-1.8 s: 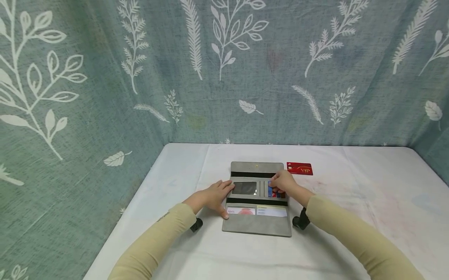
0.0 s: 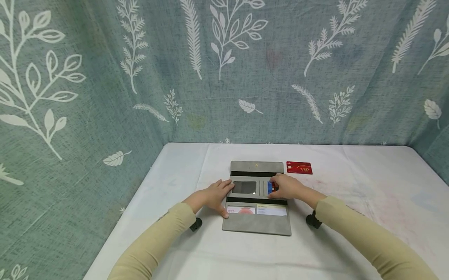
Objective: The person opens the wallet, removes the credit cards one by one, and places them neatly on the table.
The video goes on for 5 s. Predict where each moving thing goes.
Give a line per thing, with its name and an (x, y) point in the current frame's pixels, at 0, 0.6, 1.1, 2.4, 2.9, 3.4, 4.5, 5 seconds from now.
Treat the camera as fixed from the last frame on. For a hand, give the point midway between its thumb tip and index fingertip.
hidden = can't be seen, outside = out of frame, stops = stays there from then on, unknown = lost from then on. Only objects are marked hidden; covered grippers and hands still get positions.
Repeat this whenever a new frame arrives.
blue VIP card: (270, 188) (273, 189) (275, 188) (280, 187) (288, 185) (303, 178) (328, 169) (326, 169)
right hand: (260, 189) (266, 190) (271, 187) (280, 185) (290, 184) (306, 177) (332, 168) (329, 169)

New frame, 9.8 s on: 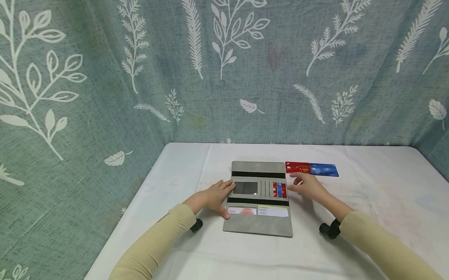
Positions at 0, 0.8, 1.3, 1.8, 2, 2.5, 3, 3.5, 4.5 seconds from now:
right hand: (280, 181) (268, 187) (265, 188) (265, 188) (266, 187) (266, 185) (267, 183) (271, 183) (273, 188)

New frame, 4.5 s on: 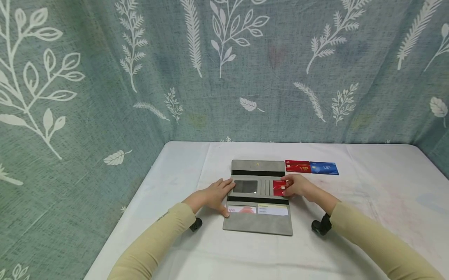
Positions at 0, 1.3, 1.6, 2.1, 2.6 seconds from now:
red VIP card: (280, 188) (283, 189) (286, 189) (297, 188) (318, 187)
right hand: (273, 187) (281, 190) (285, 190) (296, 190) (317, 187)

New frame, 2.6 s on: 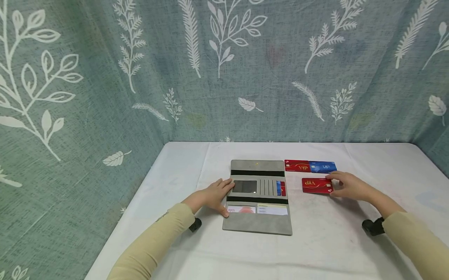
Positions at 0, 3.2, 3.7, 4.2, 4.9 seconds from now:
red VIP card: (317, 186) hidden hidden (350, 168) (350, 168)

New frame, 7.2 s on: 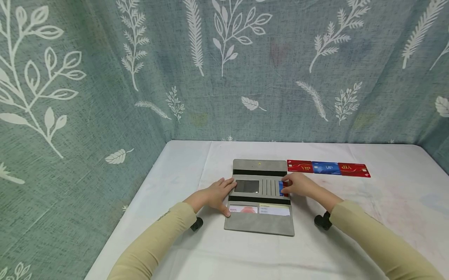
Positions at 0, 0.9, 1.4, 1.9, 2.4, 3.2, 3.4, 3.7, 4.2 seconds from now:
blue VIP card: (281, 188) (281, 189) (282, 189) (285, 188) (287, 189) (287, 188) (287, 188) (290, 188) (299, 187)
right hand: (272, 186) (272, 184) (273, 183) (279, 183) (281, 184) (281, 188) (282, 188) (288, 187) (301, 185)

